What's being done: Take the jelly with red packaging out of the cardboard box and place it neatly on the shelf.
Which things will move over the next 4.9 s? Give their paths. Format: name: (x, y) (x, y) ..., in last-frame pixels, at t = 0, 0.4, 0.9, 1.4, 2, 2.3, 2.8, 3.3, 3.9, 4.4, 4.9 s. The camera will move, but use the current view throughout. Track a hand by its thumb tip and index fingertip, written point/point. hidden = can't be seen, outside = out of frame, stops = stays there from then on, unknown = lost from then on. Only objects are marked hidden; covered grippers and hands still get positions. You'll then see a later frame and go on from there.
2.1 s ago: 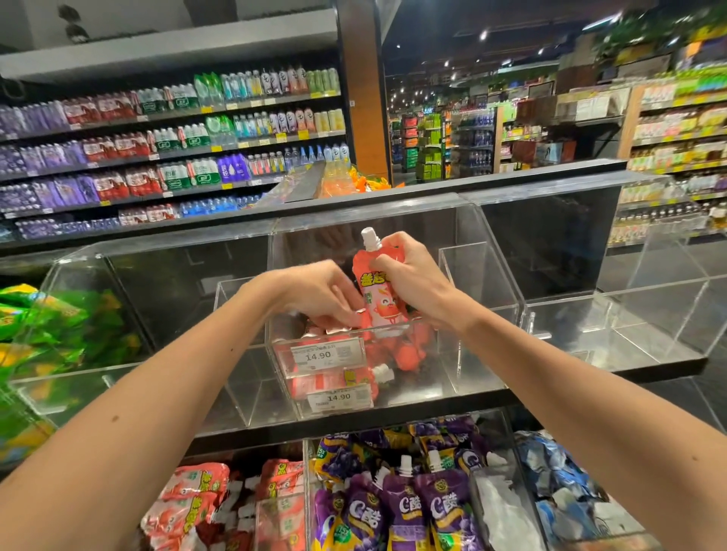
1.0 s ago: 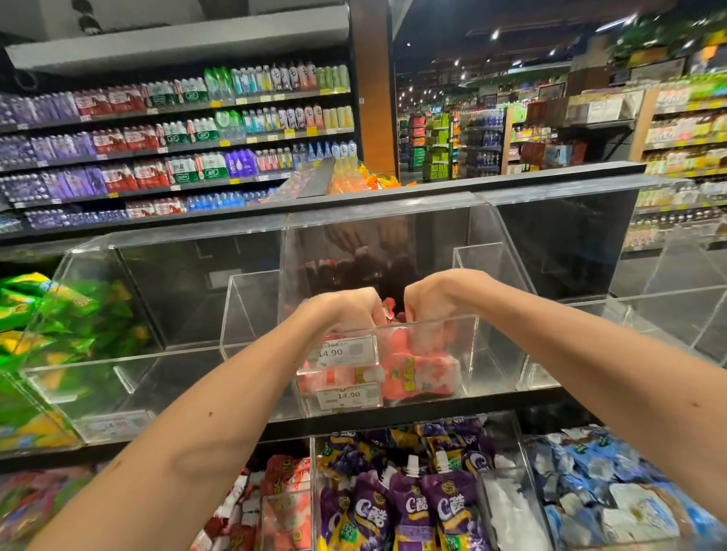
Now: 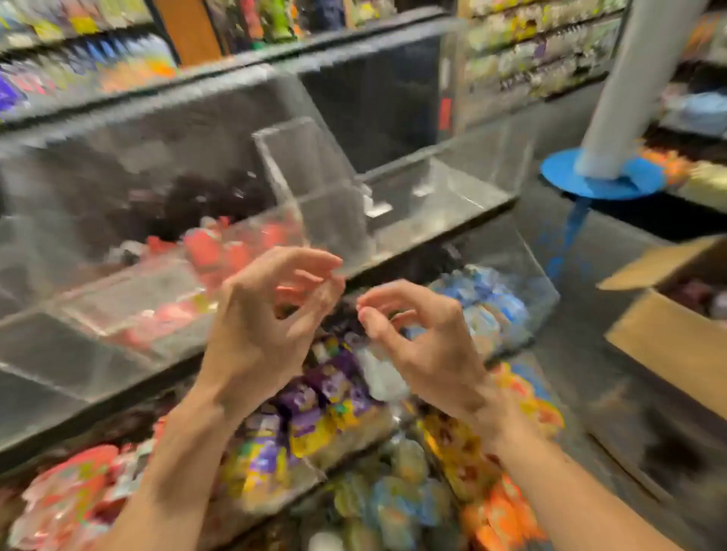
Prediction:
red jelly pouch: hidden hidden hidden hidden outside (696, 341) (687, 337) (678, 333) outside outside outside
red jelly pouch: hidden hidden hidden hidden hidden (704, 342) (704, 342) (696, 333) outside outside outside
left hand: (340, 284)/(343, 271) outside outside outside outside (708, 330)/(691, 327) (702, 326)/(700, 330) (707, 321)/(689, 320) outside outside outside
right hand: (362, 312)/(357, 310) outside outside outside outside outside outside (707, 348)/outside outside outside outside

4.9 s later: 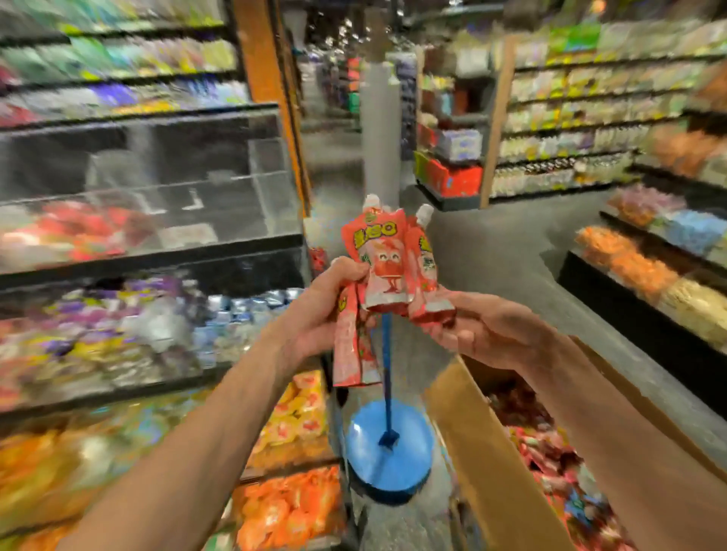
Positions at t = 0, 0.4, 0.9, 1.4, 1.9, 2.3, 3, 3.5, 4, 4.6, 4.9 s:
red jelly pouch: (350, 335) outside outside outside outside outside outside outside (9, 200) outside (42, 211)
red jelly pouch: (383, 259) outside outside outside outside outside (14, 159) (94, 198) (96, 207) hidden hidden
red jelly pouch: (425, 273) (38, 313) outside outside (21, 188) (0, 204) hidden hidden hidden hidden hidden
left hand: (385, 282)/(390, 288) outside/(1, 312) outside outside outside outside outside (46, 179)/(38, 176) (61, 171)/(45, 172) (7, 135)/(17, 133) (53, 209)/(46, 204)
right hand: (451, 303)/(413, 298) (44, 318)/(22, 323) outside outside (7, 181)/(33, 181) (2, 209)/(8, 207) (20, 162)/(24, 159) (85, 188)/(92, 185) (80, 187)/(73, 191) (31, 167)/(47, 163) (78, 207)/(68, 210)

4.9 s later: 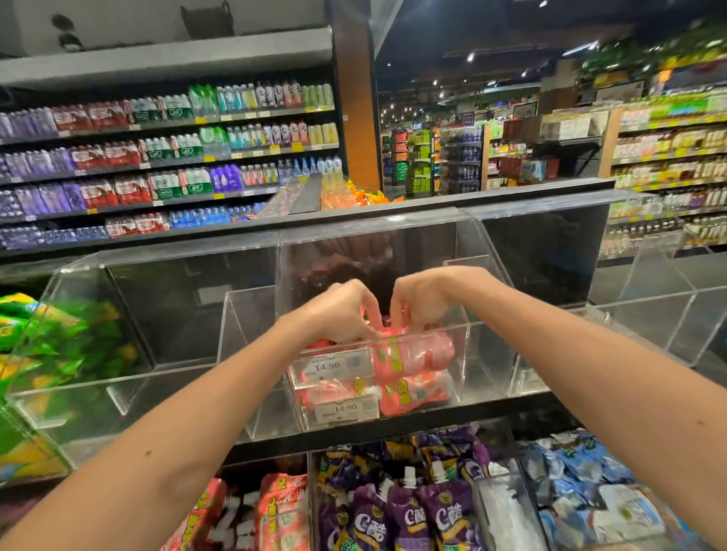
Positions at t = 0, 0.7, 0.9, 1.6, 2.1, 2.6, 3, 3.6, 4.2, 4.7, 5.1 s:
red jelly pouch: (407, 352) (418, 371) hidden hidden hidden hidden hidden hidden hidden hidden hidden
left hand: (388, 340)/(381, 333) (395, 295)/(398, 304) (488, 362)/(488, 369) outside outside outside outside outside outside outside outside
right hand: (413, 334)/(400, 339) (401, 296)/(405, 304) (528, 402)/(524, 408) unknown

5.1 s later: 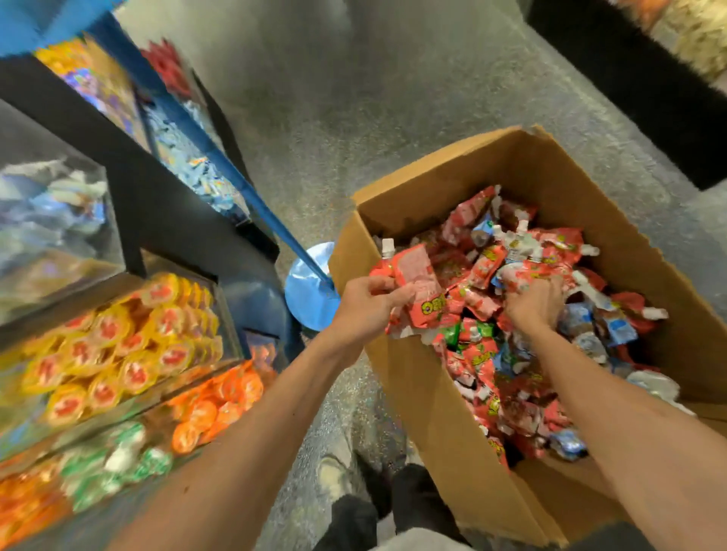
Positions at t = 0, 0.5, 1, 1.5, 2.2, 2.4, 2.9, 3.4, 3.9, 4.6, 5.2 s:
red jelly pouch: (418, 284) (359, 310) (378, 287) (332, 281) hidden hidden hidden hidden hidden hidden hidden
red jelly pouch: (386, 278) (320, 316) (347, 292) (289, 300) hidden hidden hidden hidden hidden outside hidden
red jelly pouch: hidden hidden (430, 297) (415, 243) hidden hidden hidden hidden hidden hidden hidden
red jelly pouch: hidden hidden hidden (395, 271) outside outside hidden hidden hidden hidden hidden
left hand: (411, 291)/(404, 306) (349, 315)/(350, 321) (367, 297)/(369, 302) (315, 294)/(327, 291) unknown
right hand: (518, 293)/(535, 293) (489, 307)/(511, 311) (407, 316)/(430, 323) (395, 243)/(392, 255) unknown

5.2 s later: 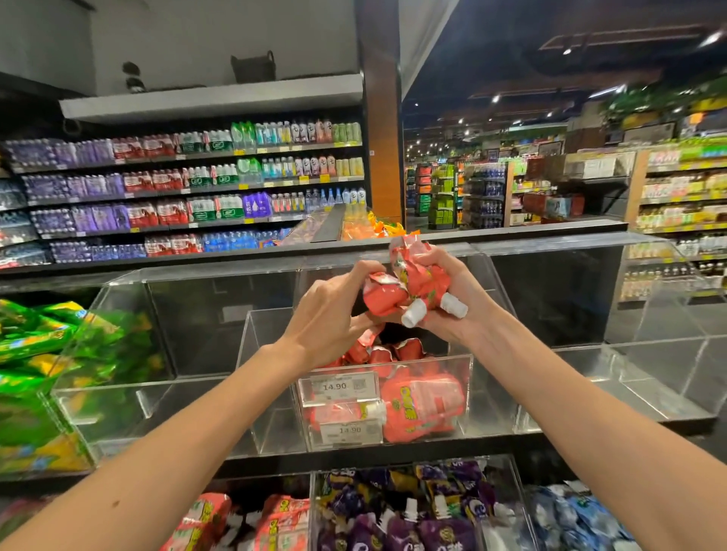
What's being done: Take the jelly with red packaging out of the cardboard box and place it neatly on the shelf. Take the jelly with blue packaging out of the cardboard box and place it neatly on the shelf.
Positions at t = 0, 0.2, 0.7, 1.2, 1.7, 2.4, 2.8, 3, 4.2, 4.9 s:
red jelly pouch: (423, 278) (429, 286) (416, 296) (420, 301) (429, 365) (424, 371) (424, 371) (424, 371) (424, 371) hidden
red jelly pouch: (438, 276) (455, 274) (444, 263) (451, 266) (393, 328) (397, 316) (375, 295) (356, 303) hidden hidden
red jelly pouch: (385, 294) (368, 290) (368, 339) (359, 345) hidden hidden hidden hidden hidden hidden
left hand: (394, 308)/(383, 266) (376, 310)/(355, 295) (375, 375)/(364, 352) (381, 327)/(384, 315) (394, 358)/(395, 325) (363, 325)/(371, 287) (376, 317)/(370, 294) (375, 303)/(344, 314) outside outside
right hand: (408, 259)/(388, 266) (421, 274)/(412, 278) (410, 290)/(413, 284) (412, 287)/(418, 285) (412, 371)/(413, 349) (423, 356)/(419, 334) (384, 323)/(390, 259) (368, 321)/(371, 321) outside unknown

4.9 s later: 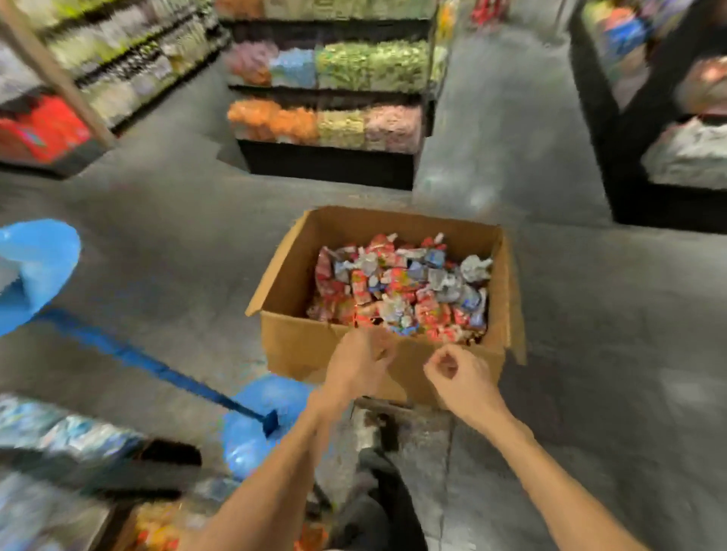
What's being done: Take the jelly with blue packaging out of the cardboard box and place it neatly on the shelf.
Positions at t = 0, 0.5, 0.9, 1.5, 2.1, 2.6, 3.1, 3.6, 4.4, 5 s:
bunch of blue jelly pouches: hidden hidden hidden (410, 277) (433, 281) (415, 260) (404, 230) (345, 216) outside outside
left hand: (392, 352)/(390, 342) (399, 305)/(382, 313) (406, 314)/(401, 317) (414, 290)/(397, 274) (419, 284)/(419, 288) (422, 276)/(411, 262) (400, 213)/(401, 217) (336, 197)/(343, 194) outside outside
right hand: (426, 367)/(430, 372) (428, 321)/(430, 321) (450, 289)/(456, 294) (455, 299)/(464, 287) (451, 295)/(461, 300) (443, 285)/(454, 291) (411, 223)/(416, 240) (353, 218)/(338, 223) outside outside

